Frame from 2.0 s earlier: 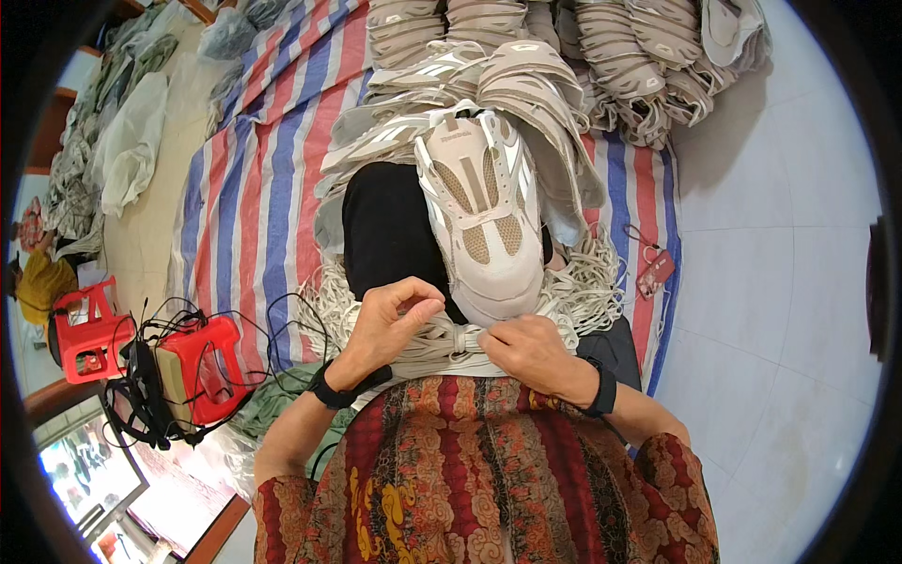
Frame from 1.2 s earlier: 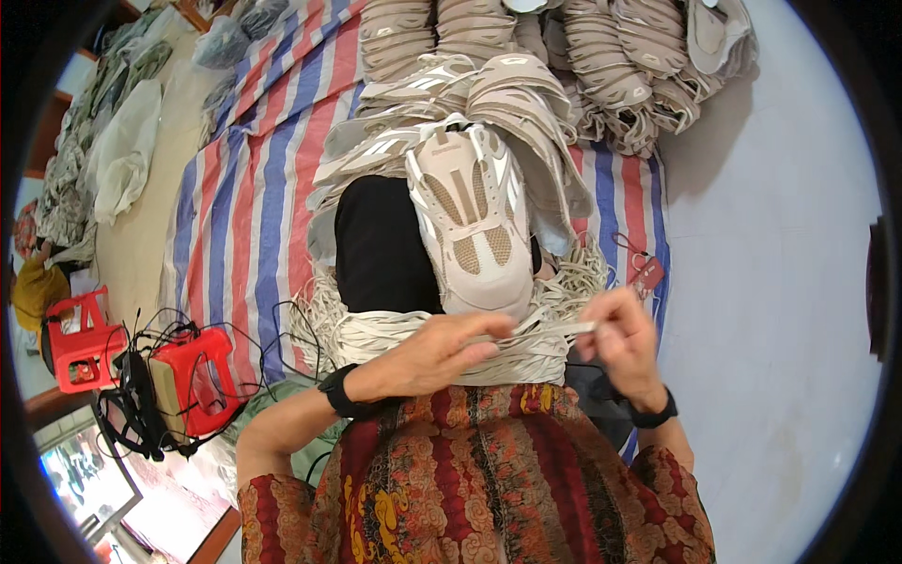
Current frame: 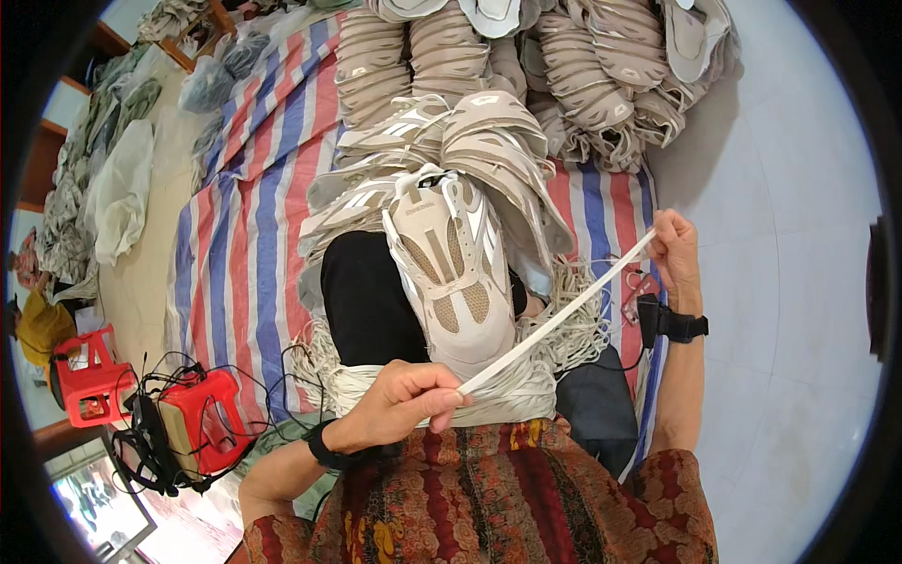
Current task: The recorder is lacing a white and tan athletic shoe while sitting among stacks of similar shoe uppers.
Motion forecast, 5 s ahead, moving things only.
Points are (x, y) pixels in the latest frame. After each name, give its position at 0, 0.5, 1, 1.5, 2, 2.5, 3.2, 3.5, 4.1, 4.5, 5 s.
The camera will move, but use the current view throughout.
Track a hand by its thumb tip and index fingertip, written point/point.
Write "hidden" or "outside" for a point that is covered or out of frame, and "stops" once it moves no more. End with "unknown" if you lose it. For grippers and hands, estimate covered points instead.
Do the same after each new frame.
white flat shoelace: (558, 316) (510, 301) (465, 287) (468, 287) (463, 280) (461, 281) (457, 287) (451, 276) (457, 274) (441, 271) (453, 279)
left hand: (457, 392)/(468, 403) (488, 336)/(481, 350) (434, 295)/(437, 306) (448, 282)/(440, 296) (445, 281)/(437, 296) (447, 279)/(438, 292) (452, 285)/(438, 290) (352, 305)/(354, 302) (263, 299)/(262, 283) (373, 293)/(375, 305) (213, 321)/(210, 337)
right hand: (654, 218)/(655, 232) (477, 348)/(464, 314) (487, 275)/(480, 269) (480, 278)/(482, 271) (472, 274)/(474, 277) (468, 275)/(467, 277) (464, 281)/(464, 274) (499, 274)/(505, 273) (682, 276)/(683, 288) (694, 304)/(696, 316) (777, 330)/(776, 342)

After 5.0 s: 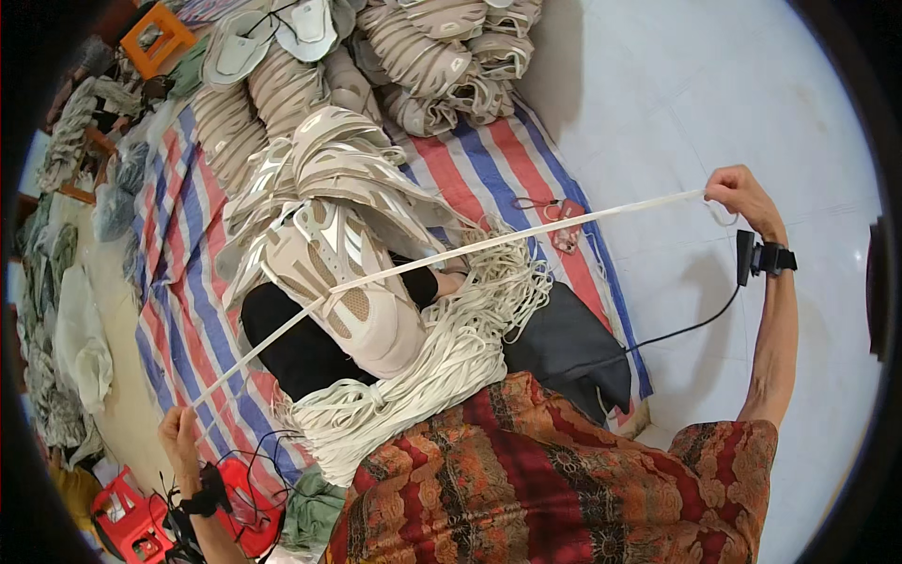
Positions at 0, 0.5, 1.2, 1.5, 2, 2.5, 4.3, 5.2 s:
white flat shoelace: (333, 290) (331, 289) (341, 289) (339, 289) (332, 291) (351, 280) (357, 281) (333, 304)
left hand: (187, 411)/(191, 426) (158, 497)/(160, 495) outside outside unknown
right hand: (707, 191)/(713, 203) (709, 244)/(708, 250) (762, 270)/(761, 271) (772, 250)/(769, 253) (754, 222)/(744, 215) (397, 244)/(394, 242) (378, 284)/(367, 255) (327, 279)/(312, 276)

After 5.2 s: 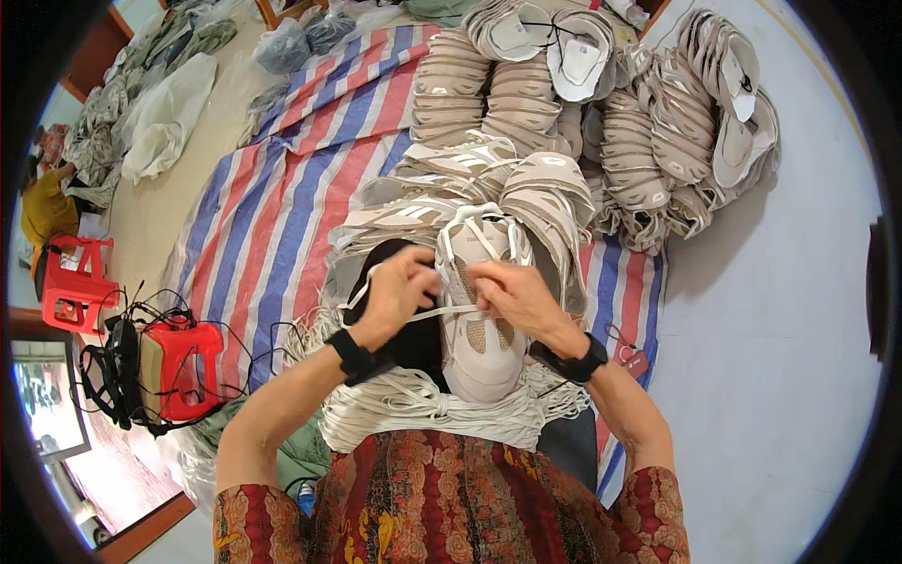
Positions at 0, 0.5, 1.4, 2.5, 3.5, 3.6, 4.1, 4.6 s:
white flat shoelace: (464, 309) (465, 319) (466, 314) (488, 308) (480, 312) stops
left hand: (432, 272)/(437, 261) (455, 320)/(454, 327) (459, 320)/(452, 320) (464, 297)/(459, 279) (453, 214)/(454, 227) (444, 199)/(452, 207) (458, 187)/(472, 185) (454, 196)/(466, 202)
right hand: (480, 288)/(468, 275) (474, 299)/(476, 306) (476, 308)/(470, 306) (498, 237)/(497, 227) (490, 160)/(480, 164) (461, 189)/(454, 196) (469, 193)/(461, 201) (469, 214)/(456, 227)

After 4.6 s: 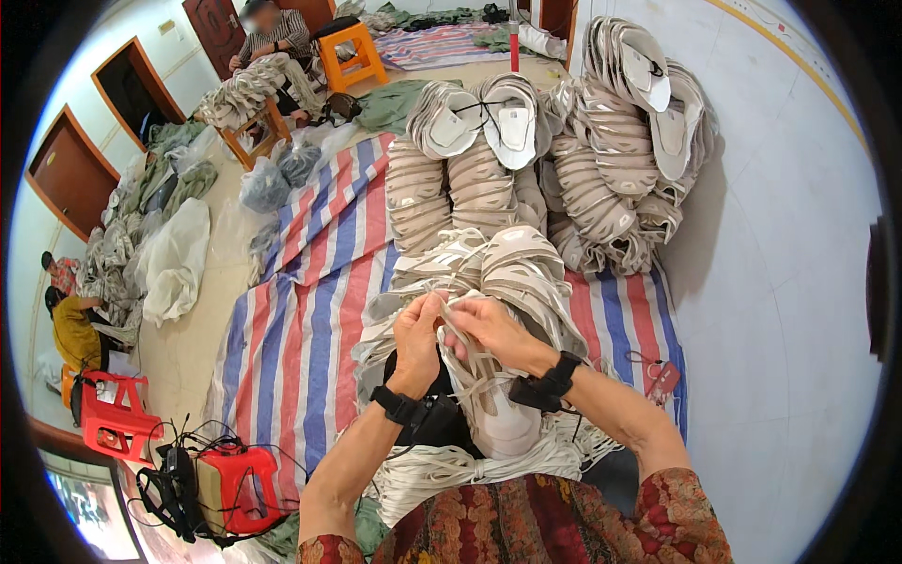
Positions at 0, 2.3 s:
left hand: (438, 297)/(450, 298) (535, 392)/(541, 385)

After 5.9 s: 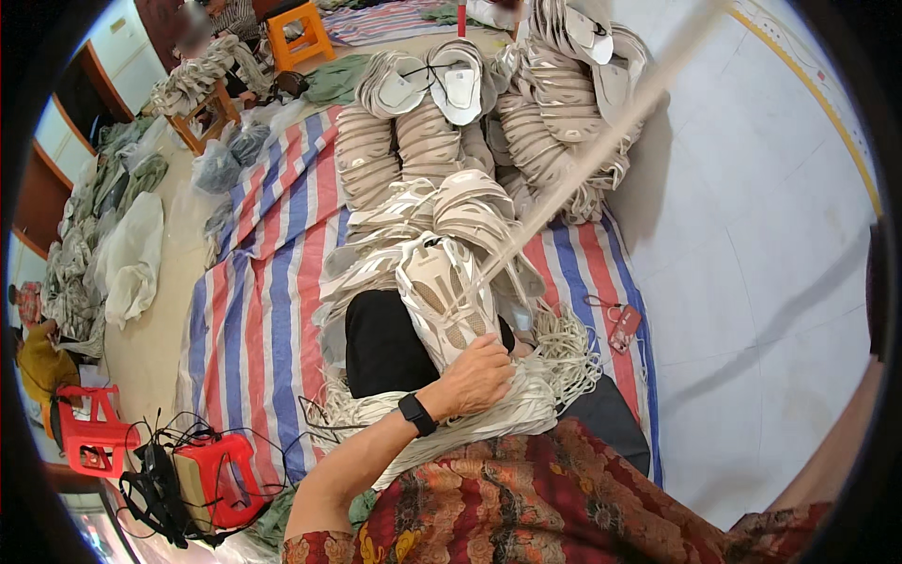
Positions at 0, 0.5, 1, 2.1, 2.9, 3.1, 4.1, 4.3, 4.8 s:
left hand: (507, 386)/(507, 378) (450, 322)/(456, 316) (366, 243)/(366, 274) (487, 384)/(489, 374) (488, 382)/(489, 371) (488, 382)/(488, 371) (487, 380)/(490, 371) (485, 380)/(486, 370) (415, 327)/(403, 332)

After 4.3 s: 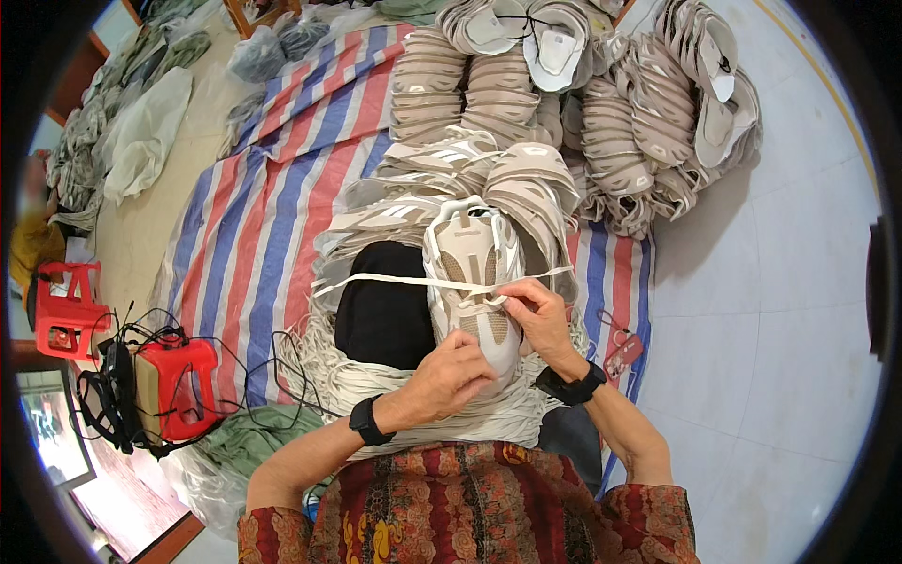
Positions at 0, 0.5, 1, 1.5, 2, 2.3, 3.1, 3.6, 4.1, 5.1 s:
white flat shoelace: (476, 295) (471, 297) (467, 296) (467, 297) (469, 292) (465, 300) (464, 303) (458, 303) (483, 296) (470, 295)
left hand: (485, 384)/(491, 376) (427, 299)/(413, 300) (392, 307)/(389, 286) (481, 373)/(498, 351) (452, 315)/(456, 298) (411, 296)/(414, 293) (446, 293)/(435, 291) (407, 292)/(398, 288) (114, 334)/(117, 327) (337, 258)/(341, 227)
right hand: (505, 300)/(504, 298) (502, 286)/(503, 300) (493, 304)/(497, 289) (486, 298)/(497, 291) (499, 289)/(508, 299) (488, 328)/(493, 328) (488, 340)/(494, 339) (494, 327)/(496, 328) (748, 307)/(750, 315) (554, 306)/(546, 287)

